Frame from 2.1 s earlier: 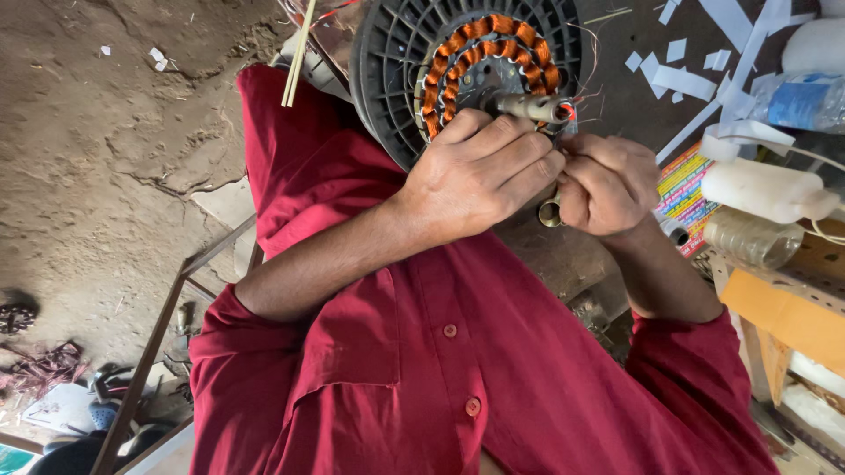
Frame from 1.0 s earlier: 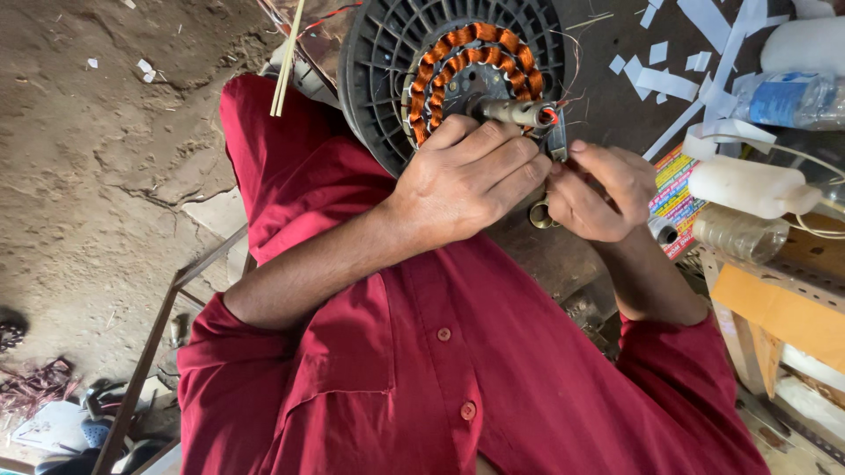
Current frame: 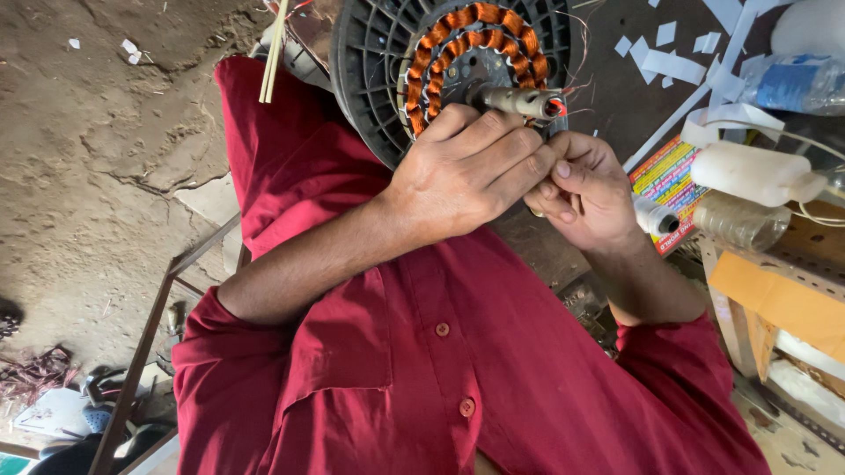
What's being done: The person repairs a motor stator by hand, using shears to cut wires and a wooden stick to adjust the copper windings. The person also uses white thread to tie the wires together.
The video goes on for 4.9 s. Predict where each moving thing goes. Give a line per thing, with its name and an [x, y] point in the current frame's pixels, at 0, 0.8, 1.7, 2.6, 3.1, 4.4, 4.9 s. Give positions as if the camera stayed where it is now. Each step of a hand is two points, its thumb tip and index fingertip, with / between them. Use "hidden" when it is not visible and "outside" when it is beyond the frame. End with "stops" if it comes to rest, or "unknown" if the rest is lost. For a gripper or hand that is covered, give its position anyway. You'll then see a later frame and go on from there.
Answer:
right hand: [557, 169]/[554, 169] [548, 168]/[574, 154] [553, 159]/[558, 160] [555, 173]/[558, 167] [598, 153]/[580, 147] [558, 124]/[567, 122] [571, 130]/[559, 138]

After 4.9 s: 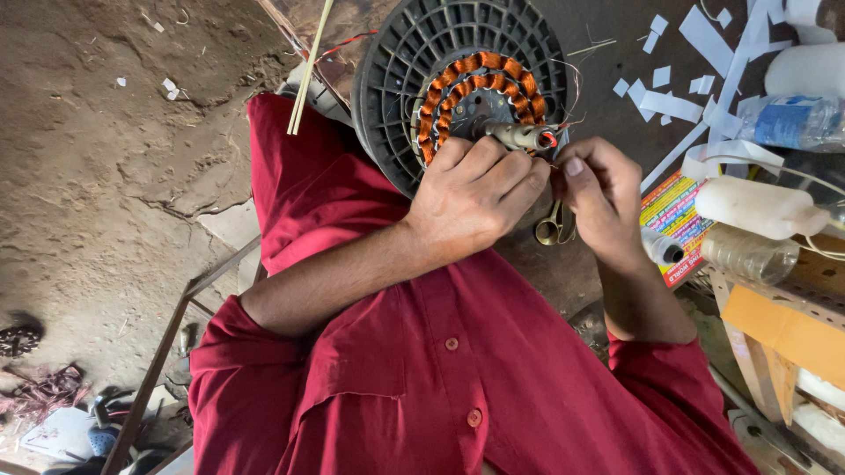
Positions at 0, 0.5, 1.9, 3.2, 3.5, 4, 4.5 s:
copper-wound motor stator: [482, 116] [475, 116] [486, 120] [501, 125] [488, 133] [486, 134] [503, 130]
brass-handled shears: [556, 211] [556, 211] [548, 211] [632, 241] [584, 210] [591, 200] [603, 199]
left hand: [527, 187]/[543, 161] [523, 184]/[538, 160] [505, 208]/[522, 207] [585, 196]/[594, 177] [544, 230]/[560, 227] [536, 227]/[555, 227] [585, 230]/[593, 228]
right hand: [571, 161]/[560, 168] [561, 176]/[556, 192] [532, 223]/[524, 227] [542, 216]/[540, 207] [540, 218]/[529, 211] [542, 207]/[527, 210] [554, 224]/[548, 209]

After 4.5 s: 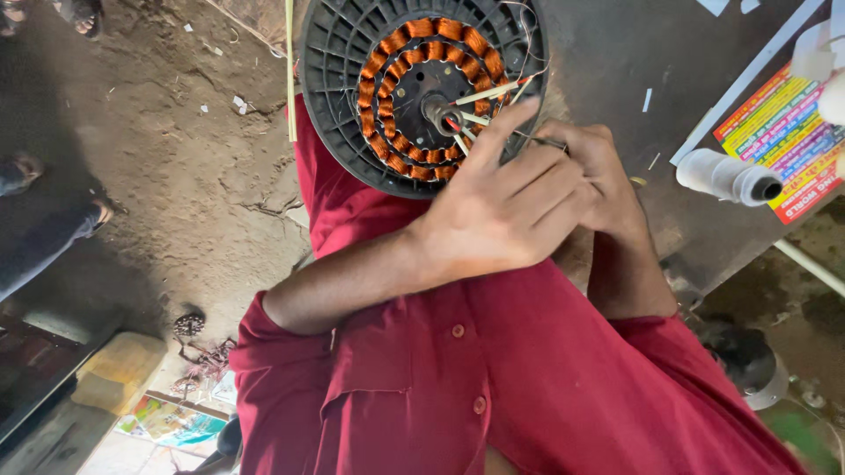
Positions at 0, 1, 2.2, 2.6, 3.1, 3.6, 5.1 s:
copper-wound motor stator: [433, 99] [431, 119] [431, 119] [431, 119] [429, 133] [434, 133] [451, 72]
brass-handled shears: [581, 156] [600, 159] [632, 132] [654, 112] [660, 93] [662, 87] [659, 132]
thin copper wire offcuts: [550, 210] [577, 219] [555, 252] [507, 266] [500, 31] [577, 19] outside
left hand: [552, 201]/[562, 197] [549, 235]/[564, 231] [536, 249]/[548, 247] [495, 246]/[505, 246] [489, 55]/[489, 38] [531, 43]/[525, 40] outside
right hand: [545, 186]/[543, 168] [541, 166]/[533, 160] [547, 131]/[547, 130] [524, 116]/[540, 112] [521, 100]/[551, 93] [529, 82]/[547, 66] [564, 29]/outside

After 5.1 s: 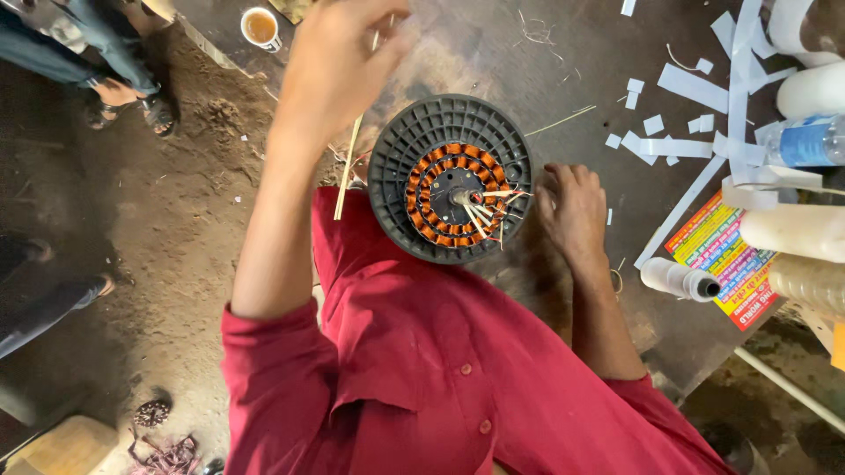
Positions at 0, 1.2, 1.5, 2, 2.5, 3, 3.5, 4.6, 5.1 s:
brass-handled shears: [610, 270] [606, 253] stops
long pale yellow sticks: [359, 116] [403, 92] [414, 88] [398, 93] stops
left hand: [357, 68]/[360, 37] [330, 328]/[335, 313] [374, 294]/[372, 269] [371, 289]/[375, 275] [311, 275]/[306, 268] [301, 243]/[293, 233] [300, 260]/[290, 249] unknown
right hand: [536, 185]/[545, 165] [407, 56]/[397, 52] [406, 56]/[388, 49] outside outside outside outside outside unknown

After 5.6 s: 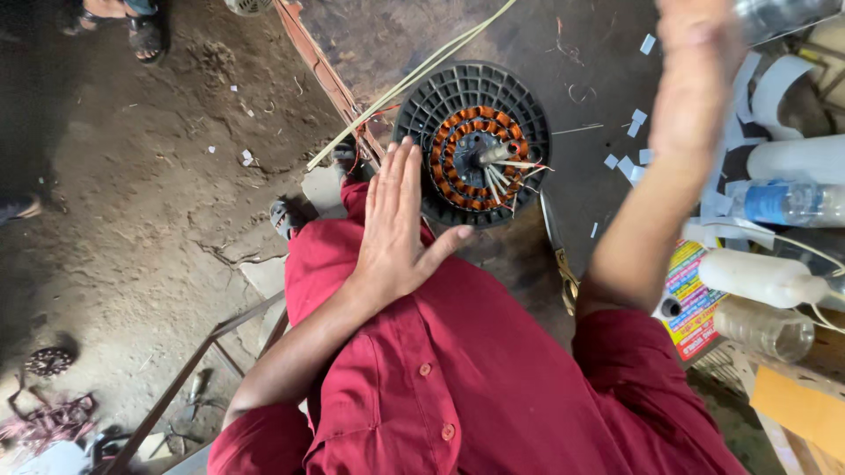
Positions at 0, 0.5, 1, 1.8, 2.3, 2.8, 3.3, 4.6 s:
left hand: [467, 236]/[415, 158] [444, 214]/[448, 107] [481, 206]/[485, 183] [473, 185]/[472, 172] [475, 184]/[473, 172] [475, 186]/[473, 174] [463, 201]/[479, 187] [467, 204]/[469, 195]
right hand: [673, 36]/outside [538, 186]/[521, 144] [497, 199]/[503, 191] [481, 205]/[487, 188] [486, 209]/[492, 192] [478, 195]/[484, 186] [482, 204]/[488, 198] [472, 218]/[486, 210]

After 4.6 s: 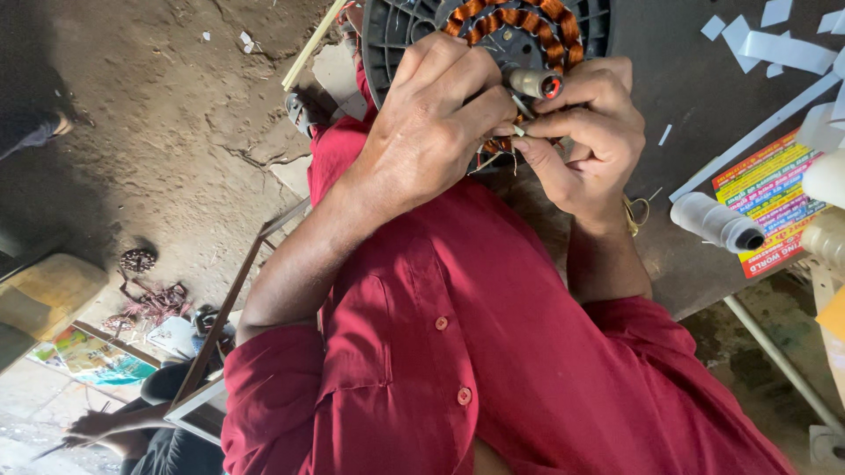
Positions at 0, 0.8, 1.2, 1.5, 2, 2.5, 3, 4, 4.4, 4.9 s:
left hand: [498, 129]/[502, 116] [507, 138]/[499, 115] [515, 131]/[508, 112] [500, 135]/[502, 111] [485, 103]/[479, 82] [510, 142]/[521, 116] [511, 120]/[528, 98] [498, 142]/[519, 122] [488, 136]/[515, 122] [492, 139]/[507, 123]
right hand: [507, 142]/[528, 129] [499, 145]/[520, 126] [500, 140]/[522, 121] [513, 138]/[530, 112] [520, 151]/[533, 121] [535, 128]/[547, 113] [509, 132]/[530, 111] [513, 145]/[528, 124] stops

